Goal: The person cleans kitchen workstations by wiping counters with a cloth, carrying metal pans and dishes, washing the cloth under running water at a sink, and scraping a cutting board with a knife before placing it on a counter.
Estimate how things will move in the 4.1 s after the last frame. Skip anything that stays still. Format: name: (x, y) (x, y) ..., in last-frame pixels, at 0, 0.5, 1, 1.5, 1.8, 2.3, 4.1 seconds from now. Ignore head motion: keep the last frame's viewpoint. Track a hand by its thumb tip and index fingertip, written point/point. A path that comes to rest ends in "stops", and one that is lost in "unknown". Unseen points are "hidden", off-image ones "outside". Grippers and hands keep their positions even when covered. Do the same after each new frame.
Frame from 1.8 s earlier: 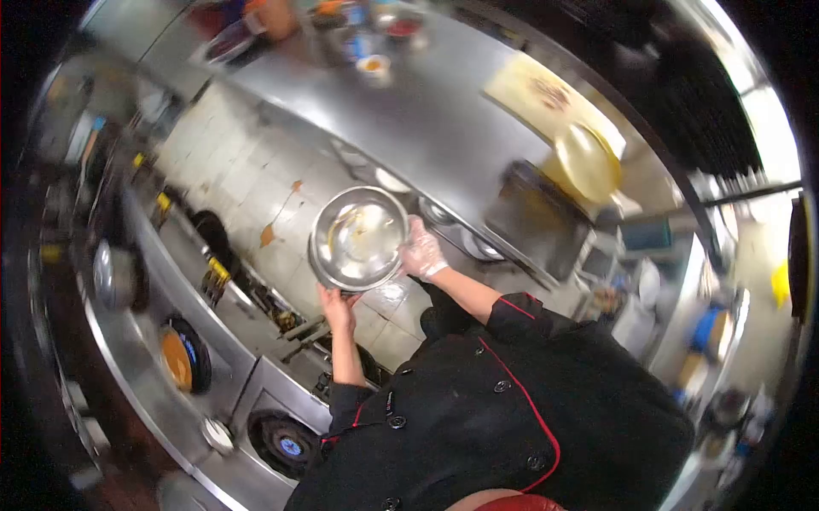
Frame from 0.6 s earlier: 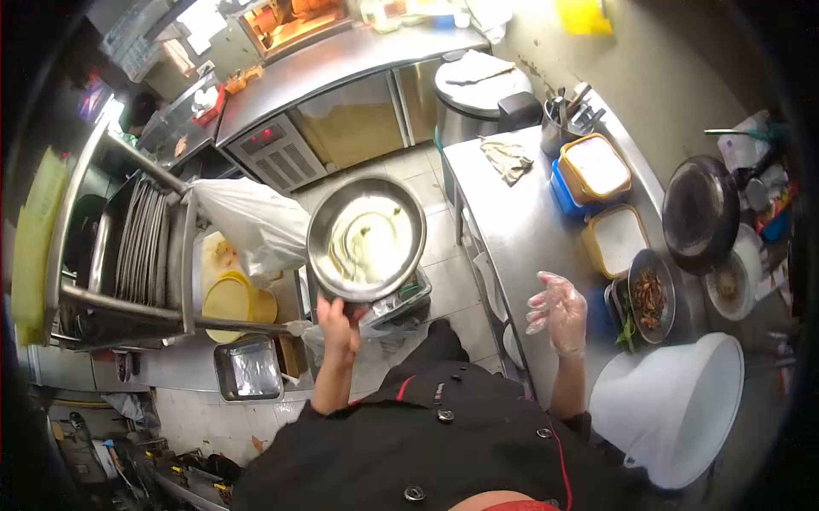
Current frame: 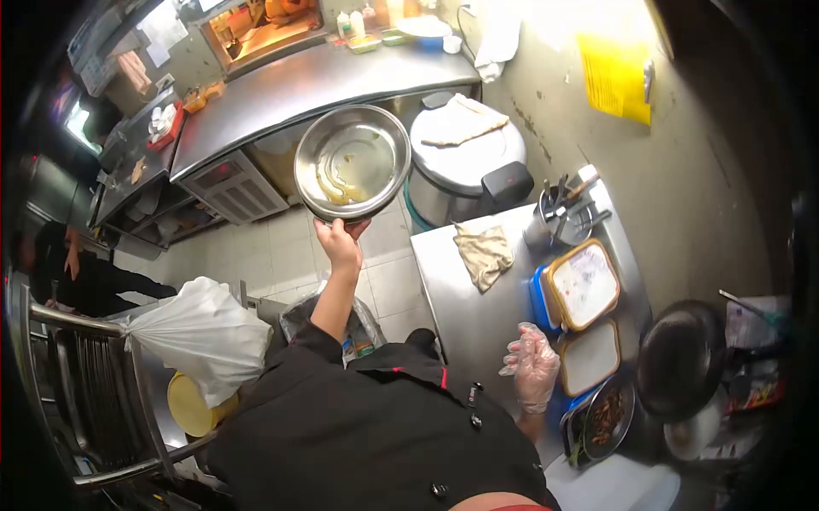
round steel bowl: (352, 162) (306, 118) (264, 110) (192, 151) (148, 190) (116, 193) hidden
left hand: (340, 219)/(326, 201) (301, 155)/(293, 152) (254, 142)/(246, 141) (187, 173)/(182, 177) (150, 207)/(147, 214) (126, 244)/(128, 244) (95, 247)/(97, 248)
right hand: (526, 338)/(521, 332) (449, 239)/(444, 237) (300, 94)/(308, 93) (213, 133)/(213, 136) (157, 170)/(155, 175) (123, 177)/(123, 179) (96, 125)/(97, 122)

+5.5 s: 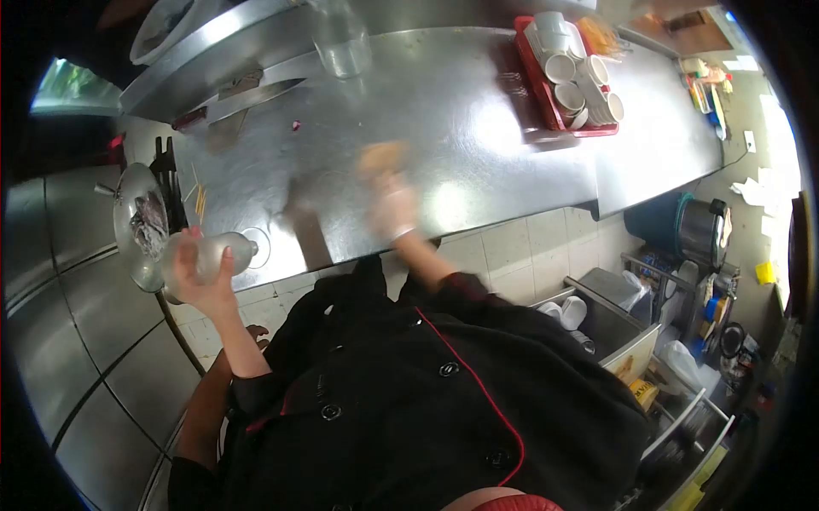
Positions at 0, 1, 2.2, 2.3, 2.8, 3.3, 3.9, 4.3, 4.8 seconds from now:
tan wiping cloth: (383, 162) (282, 245) (450, 147) (450, 147) (450, 147) (450, 147) (450, 147) (450, 147) (459, 149)
stemmed drinking glass: (211, 258) (209, 160) (275, 162) stops
red basket of white cups: (568, 74) (568, 74) (568, 74) (568, 74) (572, 78) (606, 112) (625, 132) stops
left hand: (226, 247)/(182, 235) (224, 156)/(188, 131) (491, 101)/(491, 94) (518, 59)/(516, 59) (528, 43)/(528, 51) (572, 87)/(574, 98) (604, 111)/(599, 115) (506, 114)/(513, 96) (447, 140)/(452, 126)
right hand: (373, 191)/(378, 174) (277, 250)/(267, 241) (632, 137)/(631, 129) (634, 127)/(631, 125) (608, 104)/(602, 100) (636, 130)/(630, 127) (650, 156)/(645, 153) (677, 138)/(676, 135) (479, 179)/(483, 175)

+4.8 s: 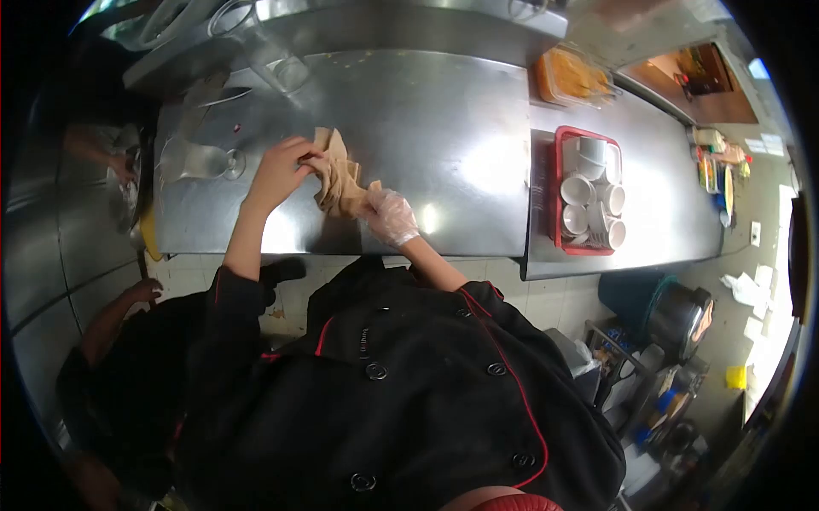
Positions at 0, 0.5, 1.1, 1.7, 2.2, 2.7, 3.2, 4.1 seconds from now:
tan wiping cloth: (338, 176) (411, 208) (433, 243) (474, 250) (485, 219) (500, 170) (509, 104) (444, 86)
left hand: (309, 167)/(316, 155) (400, 180)/(411, 178) (448, 210)/(455, 204) (451, 223)/(446, 210) (486, 214)/(478, 201) (499, 181)/(490, 170) (503, 124)/(494, 115) (421, 83)/(410, 82)
right hand: (360, 209)/(369, 205) (417, 199)/(419, 163) (454, 247)/(465, 214) (530, 284)/(539, 280) (505, 207)/(538, 208) (516, 159)/(538, 157) (516, 108)/(537, 105) (459, 66)/(481, 55)

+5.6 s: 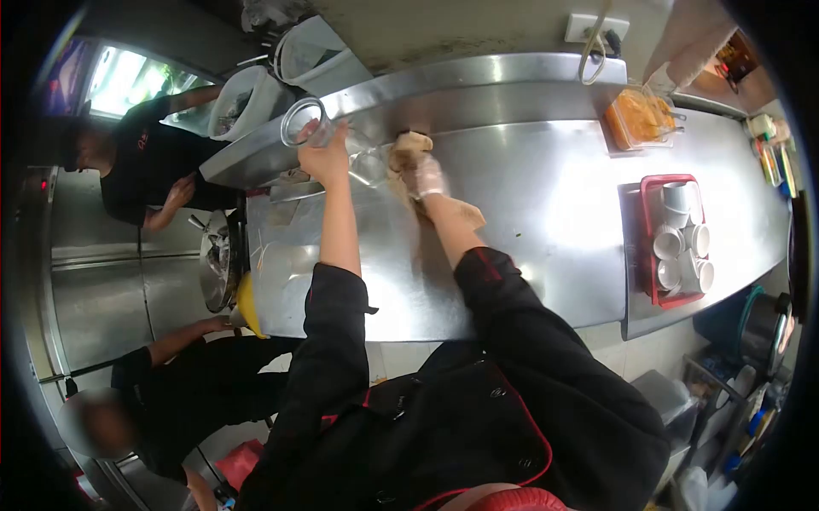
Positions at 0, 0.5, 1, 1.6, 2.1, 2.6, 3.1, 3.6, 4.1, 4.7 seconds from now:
tan wiping cloth: (416, 172) (394, 177) (362, 232) (391, 285) (575, 241) (392, 273) (373, 219) (318, 266) (369, 271) (259, 312)
stemmed drinking glass: (304, 260) (304, 260) (304, 260) (304, 260) (304, 260) (304, 260) (285, 318) (265, 352) (248, 365) (245, 399)
clear glass carafe: (320, 134) (242, 196) (172, 302) (247, 294) (243, 280) stops
left hand: (344, 123)/(319, 126) (238, 170)/(209, 166) (148, 295)/(134, 293) (233, 280)/(229, 283) (259, 314)/(240, 322) (333, 263)/(284, 258) (309, 316)/(281, 299) (286, 351)/(264, 337) (268, 360)/(247, 352) (259, 389)/(241, 386)
right hand: (415, 166)/(414, 156) (382, 176)/(384, 156) (362, 224)/(352, 221) (384, 266)/(376, 259) (593, 224)/(594, 198) (406, 275)/(398, 257) (380, 213)/(381, 198) (311, 268)/(302, 256) (373, 269)/(362, 244) (255, 319)/(253, 303)

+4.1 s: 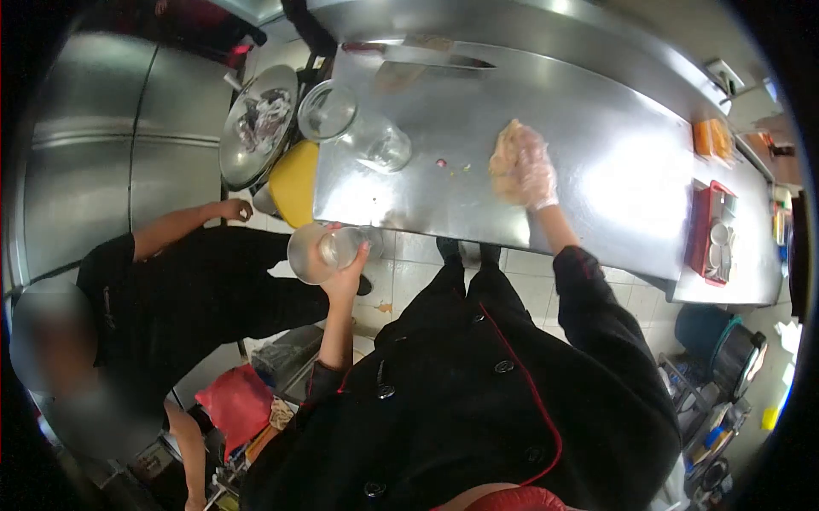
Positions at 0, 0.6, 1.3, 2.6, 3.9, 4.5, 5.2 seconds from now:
tan wiping cloth: (511, 164) (323, 189) (338, 211) (516, 162) (475, 235) (364, 309) (332, 337)
stemmed drinking glass: (328, 250) (296, 307) (296, 289) (387, 199) stops
left hand: (366, 245)/(332, 230) (322, 293)/(290, 287) (318, 280)/(289, 278) (381, 230)/(352, 190) (442, 257)/(430, 237) (358, 305)/(351, 294) (313, 324)/(312, 319)
right hand: (514, 163)/(516, 133) (313, 198)/(317, 175) (355, 214)/(344, 193) (516, 158)/(534, 129) (468, 232)/(463, 208) (373, 314)/(347, 307) (365, 336)/(332, 300)

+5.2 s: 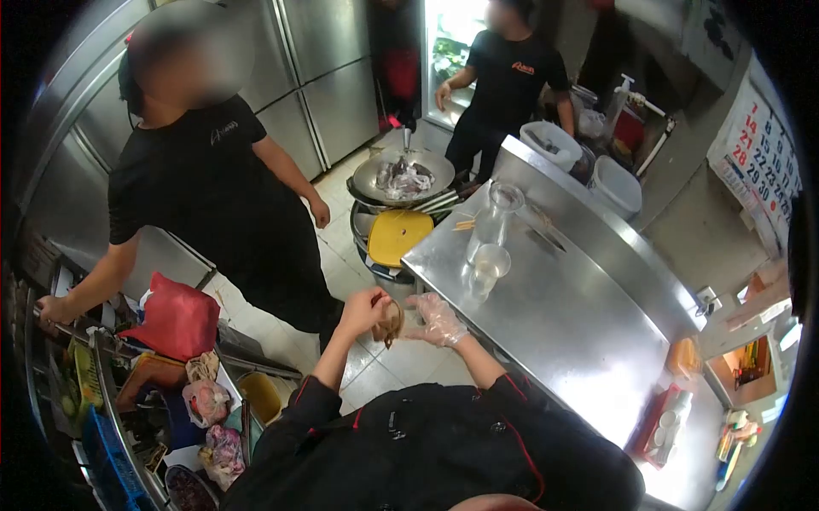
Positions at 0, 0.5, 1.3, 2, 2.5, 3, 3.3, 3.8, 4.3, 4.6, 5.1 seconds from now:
tan wiping cloth: (388, 321) (388, 316) (466, 353) (580, 342) (570, 294) (606, 311) (538, 217) (492, 179) (619, 317) (539, 243) (638, 356)
gray-brown rag: (535, 213) (535, 213) (535, 213) (535, 213) (535, 213) (532, 209) (495, 166) (470, 159) (503, 184) (507, 198) (507, 198)
left hand: (389, 299)/(384, 298) (372, 281)/(374, 286) (477, 358)/(473, 346) (487, 195)/(491, 190) (481, 212)/(487, 209) (512, 208)/(508, 201) (484, 163)/(477, 157) (463, 153)/(453, 151) (498, 171)/(496, 162) (497, 173)/(499, 176) (467, 288)/(462, 254)
right hand: (408, 340)/(409, 298) (403, 325)/(406, 313) (469, 340)/(449, 341) (579, 335)/(597, 327) (570, 282)/(583, 285) (601, 303)/(614, 304) (527, 216)/(541, 211) (489, 173)/(485, 164) (619, 299)/(628, 297) (539, 250)/(545, 243) (636, 342)/(644, 342)

